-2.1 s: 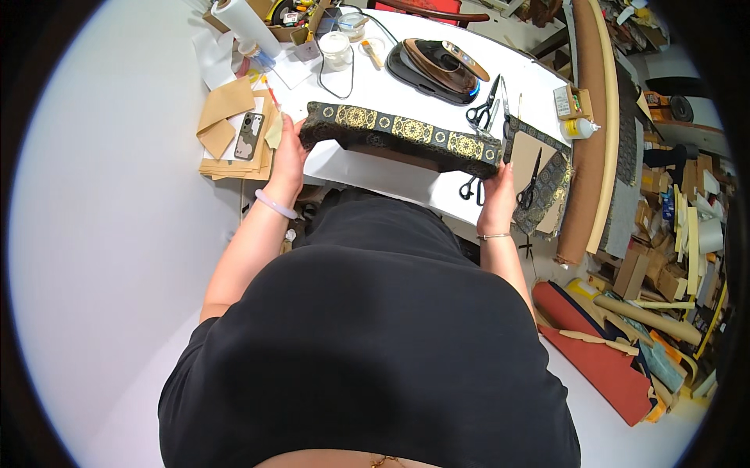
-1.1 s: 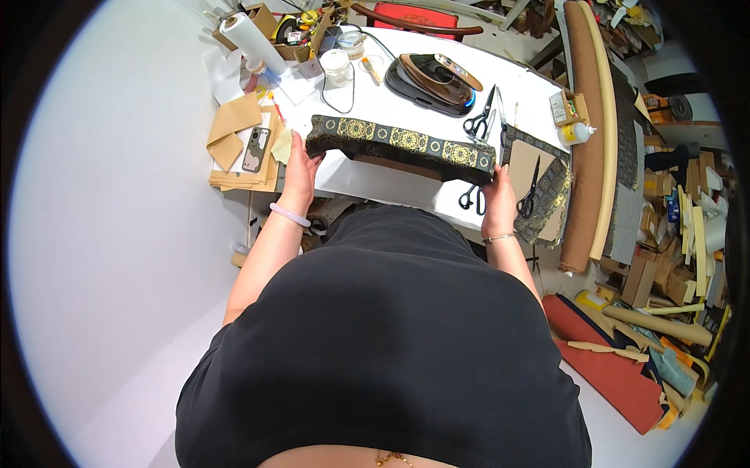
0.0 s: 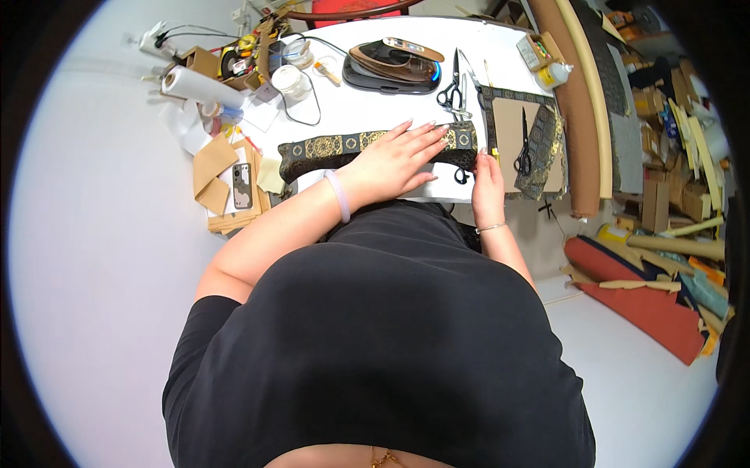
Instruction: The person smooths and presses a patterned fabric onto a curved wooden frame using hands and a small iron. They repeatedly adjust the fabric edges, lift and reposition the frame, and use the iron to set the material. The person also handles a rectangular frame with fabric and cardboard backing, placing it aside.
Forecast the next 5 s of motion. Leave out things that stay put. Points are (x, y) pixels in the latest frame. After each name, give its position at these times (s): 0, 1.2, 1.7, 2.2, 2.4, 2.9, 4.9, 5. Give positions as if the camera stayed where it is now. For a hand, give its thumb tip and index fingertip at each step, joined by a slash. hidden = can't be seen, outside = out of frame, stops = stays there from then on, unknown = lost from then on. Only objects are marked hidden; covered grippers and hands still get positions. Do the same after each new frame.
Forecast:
curved frame covered in black and gold patterned fabric: (375, 147) (387, 156) (383, 165) (384, 176) (384, 176) (388, 180) (386, 160) (386, 163)
left hand: (431, 175)/(445, 143) (450, 152)/(451, 138) (448, 148)/(446, 134) (447, 147)/(447, 131) (448, 149)/(449, 133) (448, 149)/(450, 133) (437, 139)/(451, 109) (437, 138)/(452, 108)
right hand: (480, 152)/(470, 156) (469, 157)/(458, 162) (451, 163)/(447, 165) (451, 160)/(447, 166) (451, 159)/(449, 167) (455, 165)/(453, 174) (463, 173)/(466, 169) (466, 172)/(469, 171)

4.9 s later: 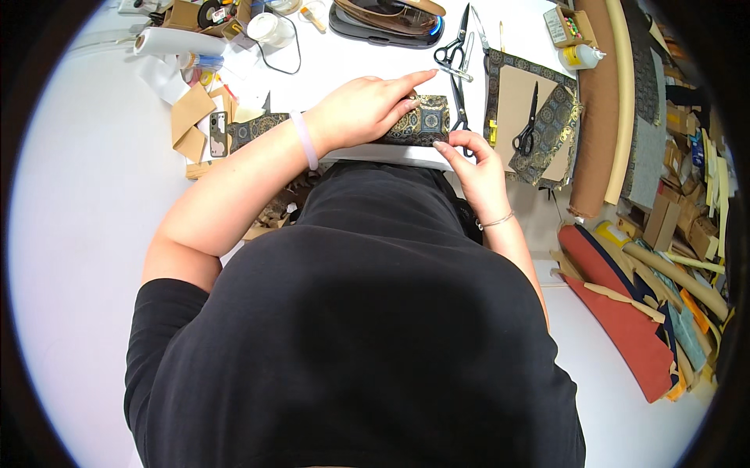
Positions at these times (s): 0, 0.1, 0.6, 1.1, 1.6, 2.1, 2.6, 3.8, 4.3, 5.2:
left hand: (409, 106)/(432, 73) (409, 106)/(433, 72) (412, 109)/(438, 79) (407, 129)/(409, 84) (249, 151)/(246, 142) (258, 162)/(243, 142) (243, 133)/(239, 130) (256, 117)/(236, 109) (368, 147)/(387, 121) (339, 150)/(354, 125)
right hand: (437, 148)/(444, 144) (441, 149)/(446, 147) (447, 140)/(461, 127) (443, 112)/(457, 98) (452, 110)/(467, 104) (450, 109)/(458, 106) (447, 115)/(454, 115) (450, 123)/(454, 116) (455, 116)/(452, 112) (444, 91)/(454, 77)

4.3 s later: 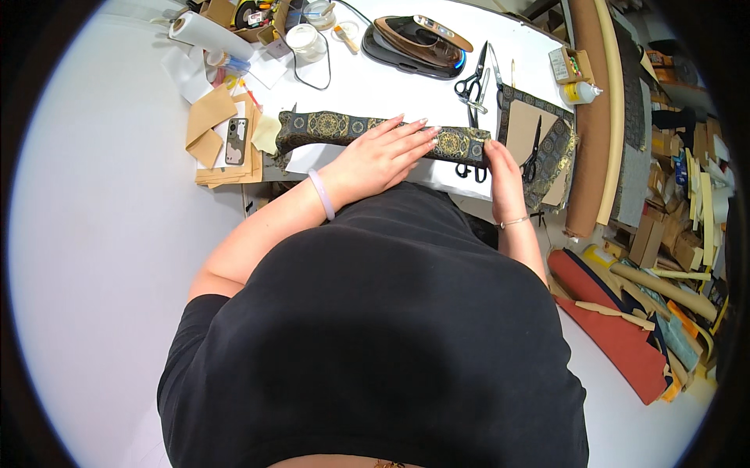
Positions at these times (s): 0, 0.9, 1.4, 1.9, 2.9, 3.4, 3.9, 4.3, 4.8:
curved frame covered in black and gold patterned fabric: (384, 133) (386, 137) (388, 139) (387, 139) (384, 140) (386, 135) (380, 132) (388, 131) outside
left hand: (412, 164)/(435, 142) (386, 163)/(406, 141) (379, 163)/(404, 142) (376, 164)/(404, 142) (377, 167)/(404, 143) (378, 165)/(404, 138) (295, 137)/(292, 106) (269, 119)/(301, 113) (160, 14)/outside
right hand: (485, 143)/(478, 140) (481, 121)/(488, 109) (437, 166)/(440, 129) (474, 145)/(472, 124) (427, 162)/(437, 126) (404, 172)/(420, 122) (474, 156)/(491, 129) (510, 151)/(484, 131) (636, 80)/(594, 12)

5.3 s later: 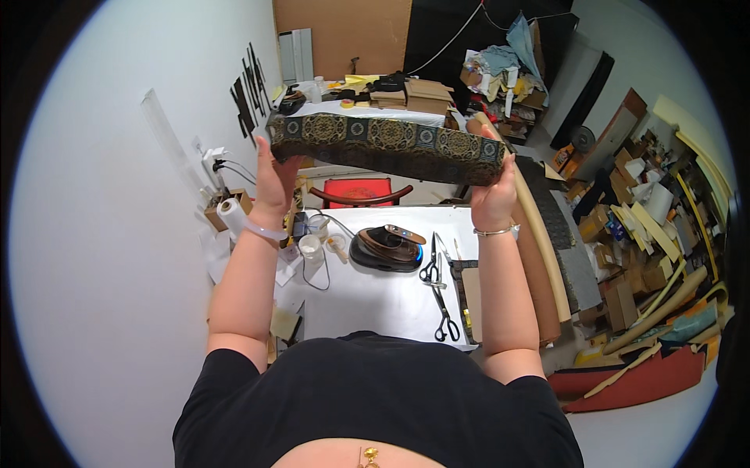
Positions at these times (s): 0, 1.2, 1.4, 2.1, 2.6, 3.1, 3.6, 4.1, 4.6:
curved frame covered in black and gold patterned fabric: (387, 143) (367, 267) (365, 284) (360, 312) (359, 308) (357, 308) (361, 305) stops
left hand: (254, 138)/(293, 125) (272, 259)/(300, 254) (280, 280)/(301, 275) (301, 275)/(296, 262) (413, 294)/(419, 296) (411, 287)/(422, 288) (415, 288)/(429, 281) (408, 300)/(411, 295) (410, 297)/(412, 292)
right hand: (513, 153)/(486, 128) (477, 258)/(452, 246) (464, 272)/(440, 267) (426, 297)/(422, 291) (414, 303)/(423, 300) (410, 306)/(423, 307) (410, 305)/(418, 307) (423, 306)/(422, 307) (419, 304)/(420, 307)

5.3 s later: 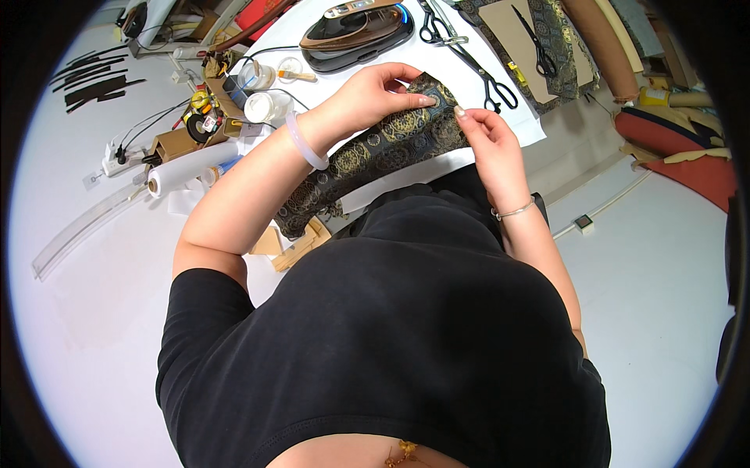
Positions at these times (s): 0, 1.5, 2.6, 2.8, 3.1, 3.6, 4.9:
curved frame covered in black and gold patterned fabric: (369, 153) (370, 156) (370, 158) (369, 156) (370, 155) (369, 154) (362, 167)
left hand: (428, 104)/(427, 88) (426, 100)/(428, 82) (419, 88)/(415, 77) (419, 87)/(415, 76) (417, 86)/(414, 75) (412, 77)/(418, 59) (403, 189)/(388, 149)
right hand: (458, 114)/(458, 113) (440, 123)/(454, 122) (448, 113)/(456, 117) (453, 109)/(454, 114) (454, 107)/(453, 114) (436, 105)/(459, 89) (467, 80)/(455, 92)

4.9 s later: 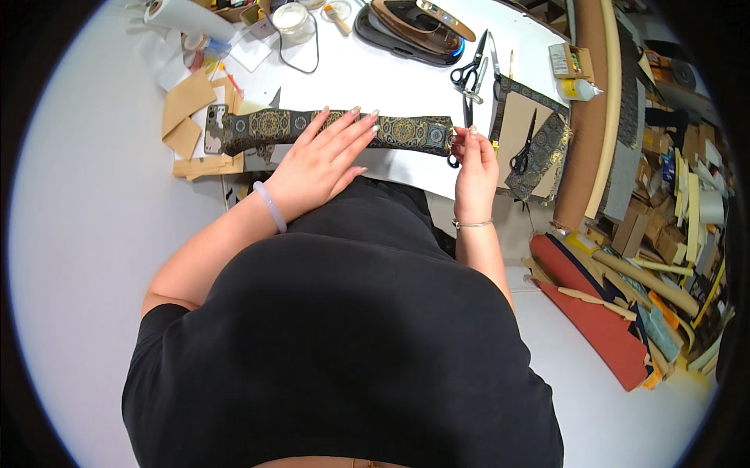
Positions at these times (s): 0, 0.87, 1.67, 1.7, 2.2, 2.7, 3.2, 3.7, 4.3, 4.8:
right hand: (472, 131)/(453, 131) (445, 121)/(446, 140) (453, 124)/(462, 145) (453, 124)/(461, 144) (442, 129)/(452, 145) (483, 138)/(468, 138) (462, 147)/(464, 149) (431, 163)/(442, 155) (436, 161)/(446, 151) (454, 124)/(443, 138)

